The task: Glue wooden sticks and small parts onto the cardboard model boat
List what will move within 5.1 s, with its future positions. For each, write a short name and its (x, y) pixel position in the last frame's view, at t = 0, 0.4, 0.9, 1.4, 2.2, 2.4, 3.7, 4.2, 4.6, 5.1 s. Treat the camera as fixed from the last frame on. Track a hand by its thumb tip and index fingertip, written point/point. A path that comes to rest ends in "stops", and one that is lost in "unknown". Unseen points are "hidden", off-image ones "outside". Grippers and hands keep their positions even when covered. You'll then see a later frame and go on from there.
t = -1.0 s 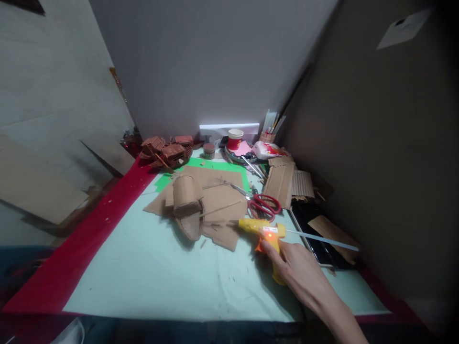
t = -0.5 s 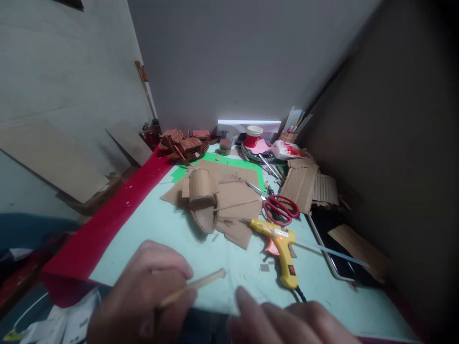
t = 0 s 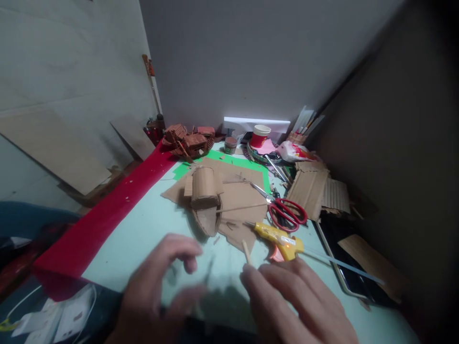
cardboard model boat: (205, 196) (205, 197) (208, 196) (215, 197) (215, 197) (218, 199) (213, 200) (208, 201) (210, 200) (214, 203)
short wooden stick: (247, 254) (237, 229) (238, 214) (239, 220) (239, 220) (238, 221) (230, 219) (227, 224) stops
left hand: (200, 263)/(197, 256) (197, 210)/(196, 206) (206, 207)/(202, 197) (207, 206)/(202, 193) (207, 206)/(202, 190) (208, 206)/(204, 195) (211, 211)/(209, 206) (215, 221)/(218, 219) (214, 220)/(212, 214) (219, 223)/(216, 211)
right hand: (262, 274)/(245, 271) (245, 236)/(235, 226) (244, 216)/(236, 212) (238, 223)/(231, 218) (243, 224)/(234, 218) (242, 224)/(234, 219) (229, 222)/(222, 224) (230, 233)/(220, 230) (226, 231)/(218, 232) (229, 227)/(221, 236)

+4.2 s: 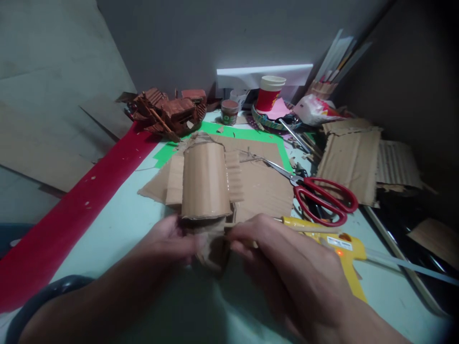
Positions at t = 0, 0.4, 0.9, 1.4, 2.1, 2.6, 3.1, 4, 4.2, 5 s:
cardboard model boat: (206, 196) (209, 195) (215, 198) (211, 197) (211, 196) (212, 198) (228, 187) (216, 184) (224, 172) (229, 160)
short wooden stick: (242, 241) (238, 241) (238, 237) (236, 238) (237, 237) (237, 238) (244, 222) (235, 215) (234, 197) (232, 196)
left hand: (220, 234)/(224, 223) (218, 229)/(215, 214) (226, 234)/(220, 209) (223, 231)/(219, 207) (217, 230)/(216, 206) (221, 233)/(219, 210) (219, 222)/(231, 217) (212, 212)/(193, 181) (213, 200)/(196, 172) (228, 199)/(239, 199)
right hand: (250, 255)/(231, 258) (243, 254)/(229, 264) (248, 248)/(235, 268) (244, 250)/(234, 269) (237, 250)/(230, 262) (236, 246)/(229, 259) (247, 230)/(237, 242) (240, 227)/(231, 232) (246, 214)/(240, 222) (240, 214)/(226, 215)

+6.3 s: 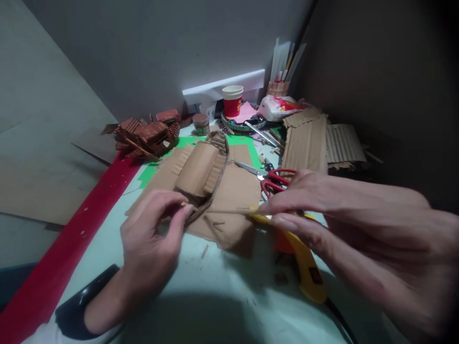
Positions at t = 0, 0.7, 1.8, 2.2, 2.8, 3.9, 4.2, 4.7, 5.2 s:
cardboard model boat: (201, 176) (201, 176) (198, 173) (199, 171) (187, 170) (196, 163) stops
long wooden stick: (240, 211) (238, 207) (262, 176) (216, 231) stops
left hand: (187, 206)/(187, 205) (188, 207)/(189, 206) (187, 203)/(193, 205) (182, 202)/(191, 204) (177, 205)/(186, 200) (204, 199)/(206, 191) (207, 197)/(207, 187) (209, 201)/(207, 193) (205, 199)/(200, 194)
right hand: (277, 215)/(269, 222) (265, 223)/(246, 219) (264, 219)/(260, 217) (209, 248)/(216, 238) (188, 200)/(189, 207) (219, 186)/(212, 198) (226, 189)/(213, 209) (217, 200)/(209, 212) (213, 203)/(209, 221)

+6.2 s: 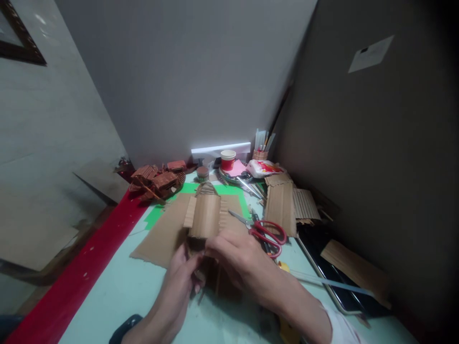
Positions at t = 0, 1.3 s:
cardboard model boat: (205, 220) (183, 208)
left hand: (209, 247)/(203, 245) (187, 229)/(189, 231)
right hand: (218, 252)/(206, 260) (218, 236)/(213, 235)

